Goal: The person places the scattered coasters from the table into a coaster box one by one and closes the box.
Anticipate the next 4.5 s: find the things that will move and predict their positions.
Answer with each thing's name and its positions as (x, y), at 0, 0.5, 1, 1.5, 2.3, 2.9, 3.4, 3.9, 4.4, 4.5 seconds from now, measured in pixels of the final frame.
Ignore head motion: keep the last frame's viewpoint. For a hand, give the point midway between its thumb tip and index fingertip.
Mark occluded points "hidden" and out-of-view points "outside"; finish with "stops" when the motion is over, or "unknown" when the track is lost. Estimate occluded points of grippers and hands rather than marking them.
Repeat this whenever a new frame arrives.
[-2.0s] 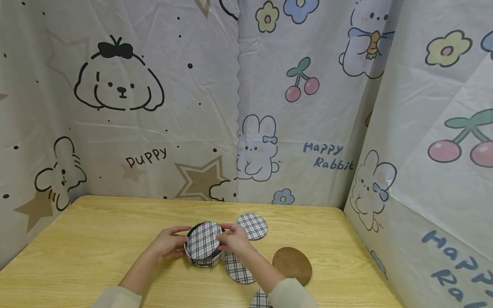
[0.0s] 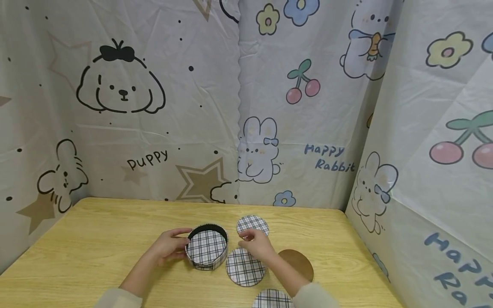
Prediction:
right hand: (239, 237) (265, 223) (266, 221) (265, 222) (260, 227) (261, 222) (262, 219) (262, 219) (258, 218) (257, 217)

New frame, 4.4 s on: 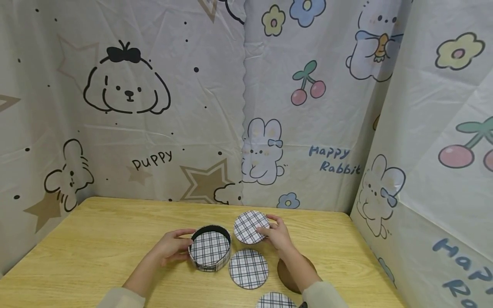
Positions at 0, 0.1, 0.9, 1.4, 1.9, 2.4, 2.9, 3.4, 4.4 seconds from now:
round plaid coaster: (252, 228) (250, 227) (240, 231) (234, 234) (227, 236) (219, 239) (216, 241) (213, 242) (209, 244)
right hand: (261, 219) (260, 219) (250, 221) (245, 224) (238, 225) (230, 228) (227, 229) (224, 230) (220, 230)

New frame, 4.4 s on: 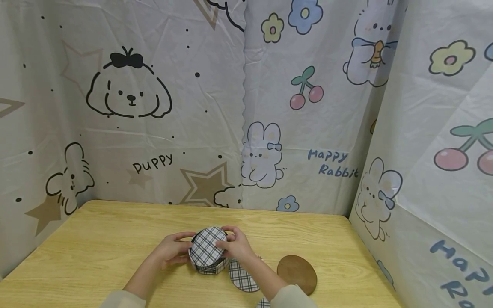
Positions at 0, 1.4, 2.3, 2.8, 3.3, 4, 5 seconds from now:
round plaid coaster: (244, 275) (244, 275) (244, 275) (244, 275) (249, 272) (250, 272) (252, 256)
right hand: (219, 232) (221, 238) (243, 245) (248, 254) (246, 258) (248, 253) (253, 236)

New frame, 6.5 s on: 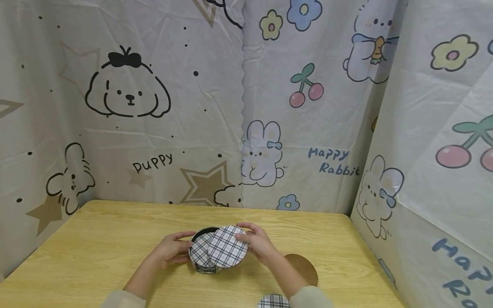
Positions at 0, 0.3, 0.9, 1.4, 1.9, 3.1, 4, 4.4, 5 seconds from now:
round plaid coaster: (228, 246) (221, 246) (212, 247) stops
right hand: (236, 228) (231, 228) (225, 228) (223, 228) (222, 228) (223, 233) (227, 238) (235, 247) (249, 278)

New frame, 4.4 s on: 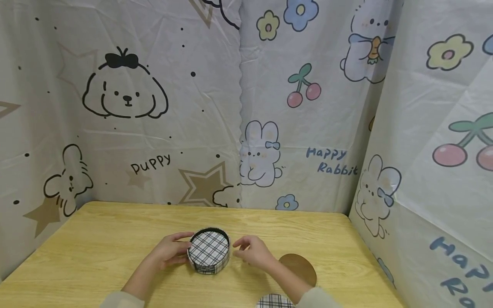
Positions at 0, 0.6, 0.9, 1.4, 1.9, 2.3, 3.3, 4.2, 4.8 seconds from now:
round plaid coaster: (274, 302) (274, 302) (274, 302) (274, 301) (274, 302) (277, 301) (270, 289) (253, 266) (245, 254)
right hand: (233, 248) (248, 278) (260, 291) (268, 298) (271, 301) (274, 297) (266, 269) (258, 246) (252, 237)

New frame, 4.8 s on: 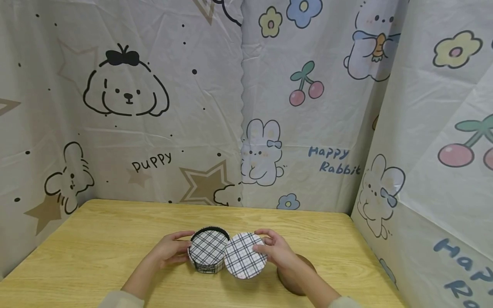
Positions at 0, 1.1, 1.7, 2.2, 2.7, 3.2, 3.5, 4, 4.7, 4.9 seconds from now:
round plaid coaster: (246, 255) (229, 247) (220, 246) (216, 243) (212, 242) (208, 243) stops
right hand: (253, 237) (240, 231) (232, 229) (228, 227) (226, 226) (222, 229) (222, 231) stops

